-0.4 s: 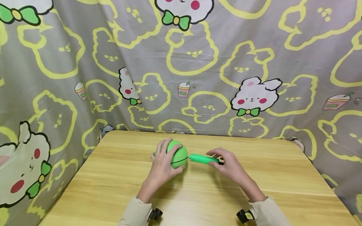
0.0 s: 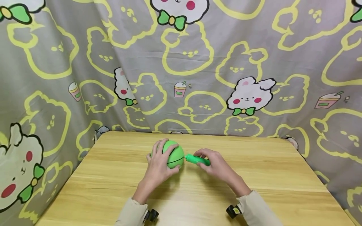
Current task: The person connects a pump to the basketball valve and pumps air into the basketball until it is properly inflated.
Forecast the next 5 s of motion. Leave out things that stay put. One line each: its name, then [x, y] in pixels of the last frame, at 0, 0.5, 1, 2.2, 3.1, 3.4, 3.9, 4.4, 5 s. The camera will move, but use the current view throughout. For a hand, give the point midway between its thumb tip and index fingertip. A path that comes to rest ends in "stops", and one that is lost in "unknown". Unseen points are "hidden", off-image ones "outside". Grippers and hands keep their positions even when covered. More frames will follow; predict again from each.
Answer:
right hand: [196, 161] [192, 160] [187, 160] [186, 160] [189, 161] [190, 161] [191, 162] [189, 161] [189, 160]

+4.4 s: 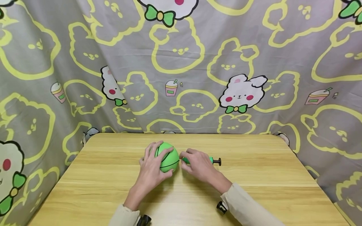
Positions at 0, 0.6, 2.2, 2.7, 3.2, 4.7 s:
small green basketball: [165, 158] [165, 158] [167, 159] [168, 159] [155, 157] hidden
green hand pump with black handle: [200, 161] [200, 160] [203, 160] [204, 161] [246, 165] hidden
left hand: [173, 161] [173, 161] [173, 162] [174, 162] [157, 154] unknown
right hand: [182, 162] [182, 161] [186, 162] [185, 163] [224, 157] unknown

